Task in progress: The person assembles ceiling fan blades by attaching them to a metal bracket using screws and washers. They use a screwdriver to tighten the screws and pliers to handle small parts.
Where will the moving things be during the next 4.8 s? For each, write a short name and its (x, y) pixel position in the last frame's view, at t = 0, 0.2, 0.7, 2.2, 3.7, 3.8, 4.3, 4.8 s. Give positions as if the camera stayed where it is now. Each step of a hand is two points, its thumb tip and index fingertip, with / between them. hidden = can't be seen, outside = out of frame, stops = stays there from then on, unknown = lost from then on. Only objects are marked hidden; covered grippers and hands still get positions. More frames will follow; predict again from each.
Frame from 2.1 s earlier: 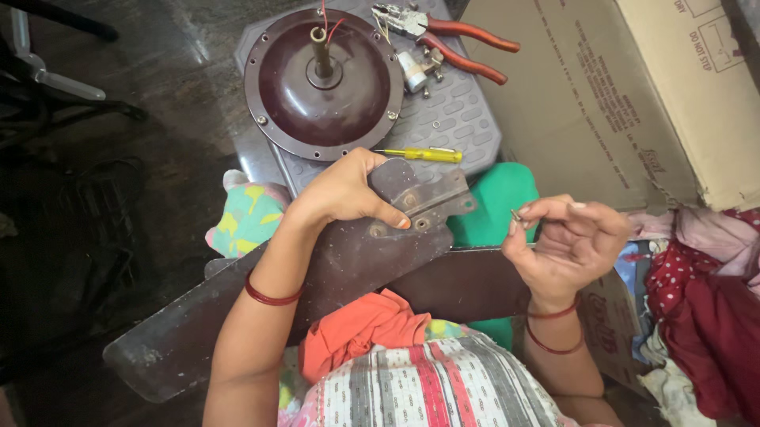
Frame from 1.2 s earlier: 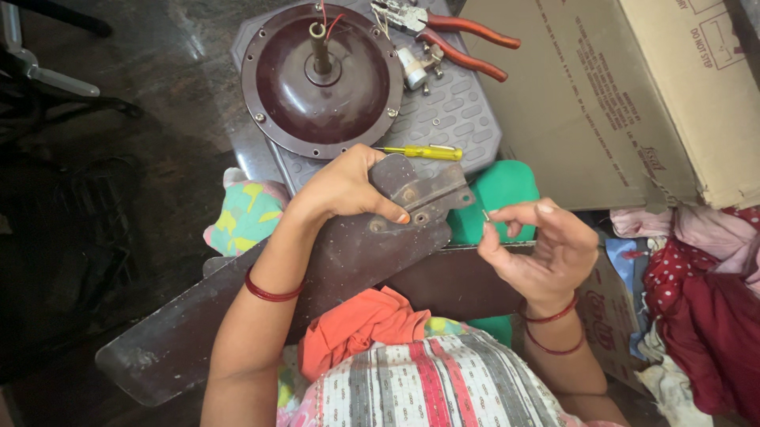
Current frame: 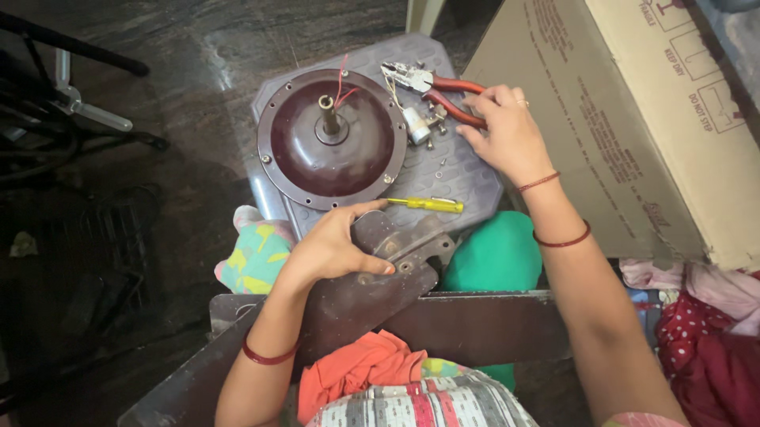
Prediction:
red-handled pliers: (442, 93) (444, 87) (485, 103) (467, 148) stops
small metal screw: hidden hidden (434, 70) (430, 66) hidden hidden hidden (412, 278)
left hand: (387, 273)/(385, 202) (383, 273)/(379, 207) (383, 273)/(379, 210) (382, 278)/(392, 234) (384, 285)/(379, 257) stops
right hand: (466, 132)/(468, 106) (462, 120)/(464, 104) (509, 142)/(510, 128) (436, 73)/(437, 61) (420, 271)/(410, 249) (420, 274)/(411, 250) (429, 271)/(412, 253) (444, 266)/(420, 266)

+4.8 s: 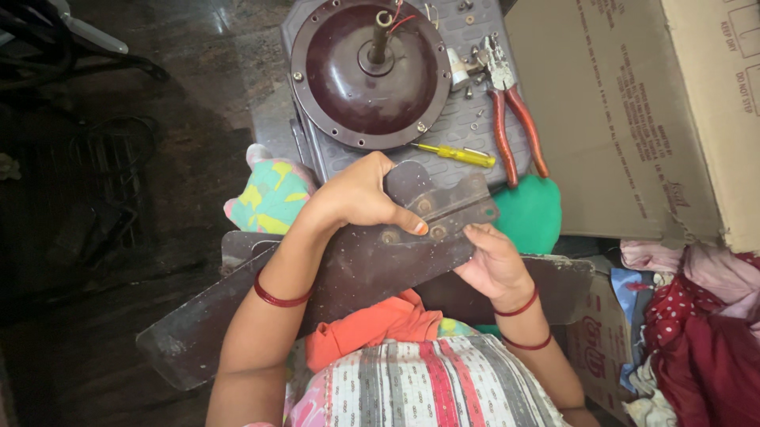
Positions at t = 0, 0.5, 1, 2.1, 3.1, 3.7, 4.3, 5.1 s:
small metal washer: (469, 19) (469, 19) (469, 19) (469, 19) (469, 19) (446, 235) stops
left hand: (416, 232)/(412, 204) (417, 227)/(411, 200) (420, 222)/(427, 204) (422, 226)/(445, 193) (423, 227)/(444, 194) (425, 228)/(447, 199) (424, 228)/(444, 210) (426, 227)/(446, 198)
right hand: (470, 224)/(445, 223) (468, 223)/(449, 213) (459, 229)/(483, 177) (467, 237)/(486, 180) (472, 18)/(477, 7) (458, 235)/(452, 226) (448, 234)/(451, 222) (457, 232)/(469, 205)

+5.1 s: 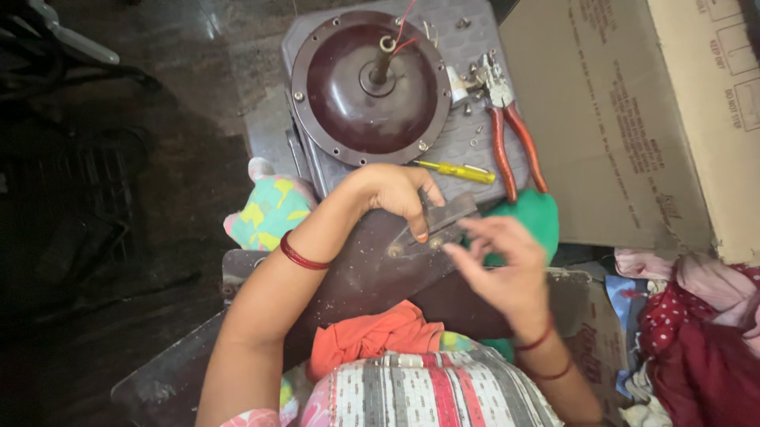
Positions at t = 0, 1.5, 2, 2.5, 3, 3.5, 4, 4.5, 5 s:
dark brown fan blade with metal bracket: (321, 297) (333, 283) (324, 288) (323, 272) (333, 246) stops
small metal nut: (460, 25) (487, 104) (442, 242) (436, 211) (440, 172) stops
left hand: (420, 240)/(439, 210) (420, 234)/(438, 201) (421, 236)/(438, 209) (419, 209)/(441, 185) (422, 169)/(440, 145) (420, 172)/(434, 133) stops
right hand: (451, 248)/(463, 222) (499, 113)/(499, 104) (447, 254)/(449, 239) (445, 227)/(446, 214) (451, 183)/(449, 168) (441, 180)/(455, 171) (448, 183)/(451, 168) (442, 188)/(459, 155) (447, 185)/(453, 163)

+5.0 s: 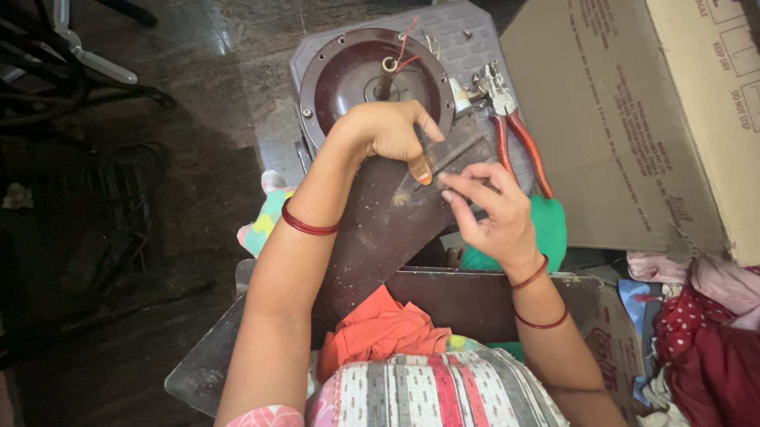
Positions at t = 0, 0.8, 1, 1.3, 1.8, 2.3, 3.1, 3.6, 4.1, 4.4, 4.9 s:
dark brown fan blade with metal bracket: (338, 256) (337, 254) (339, 257) (303, 248) (251, 235) (260, 230) (263, 227) (262, 221) (256, 221) stops
small metal nut: (442, 184) (443, 180) (448, 185) (449, 185) (449, 190) (438, 220) (429, 209) (428, 203) (423, 200) stops
left hand: (421, 183)/(434, 142) (425, 180)/(442, 137) (426, 168)/(432, 110) (400, 263)/(412, 208) (414, 246)/(423, 204) (415, 243)/(425, 220) (423, 231)/(423, 214) (421, 222)/(416, 211) (419, 216)/(413, 210) (426, 221)/(423, 205) (424, 217)/(421, 207)
right hand: (445, 198)/(450, 176) (459, 179)/(442, 171) (463, 182)/(450, 178) (466, 185)/(450, 178) (463, 189)/(448, 181) (454, 222)/(446, 218) (447, 213)/(437, 214) (466, 213)/(467, 205) (433, 204)/(425, 195) (434, 196)/(427, 187) (444, 186)/(434, 177)

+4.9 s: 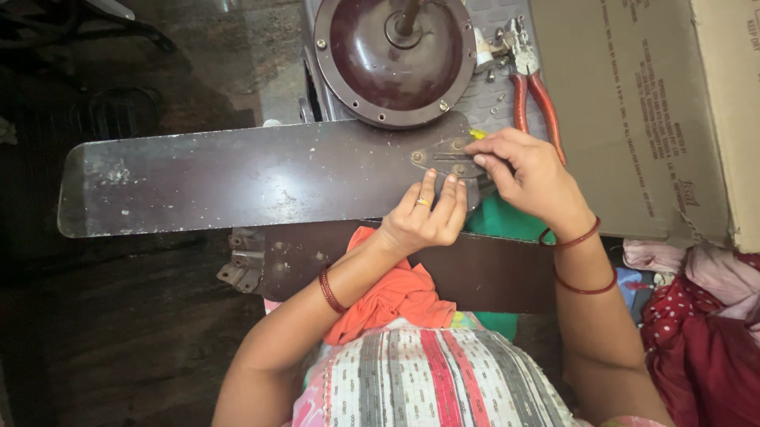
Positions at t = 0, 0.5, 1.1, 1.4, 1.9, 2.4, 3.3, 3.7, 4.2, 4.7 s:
dark brown fan blade with metal bracket: (279, 176) (281, 174) (286, 172) (290, 170) (296, 168) (295, 165) stops
right hand: (482, 159)/(473, 149) (475, 174)/(463, 166) (462, 184)/(466, 166) (466, 179)/(467, 168) (468, 182)/(463, 169) (474, 181)/(463, 169) (474, 182)/(464, 165) (472, 184)/(467, 165) (473, 183)/(470, 166) (464, 182)/(471, 169)

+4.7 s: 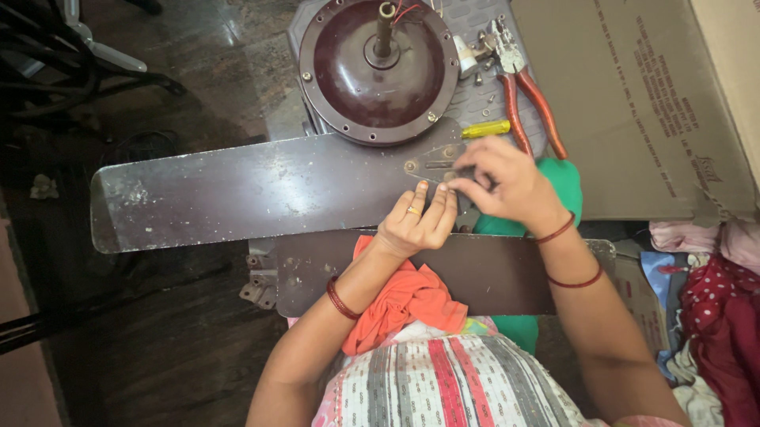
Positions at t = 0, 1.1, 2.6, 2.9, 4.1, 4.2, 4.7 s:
right hand: (454, 185)/(458, 171) (478, 187)/(460, 172) (456, 180)/(457, 171) (455, 183)/(457, 175) (464, 185)/(464, 177) (463, 186)/(465, 177) (450, 184)/(451, 178)

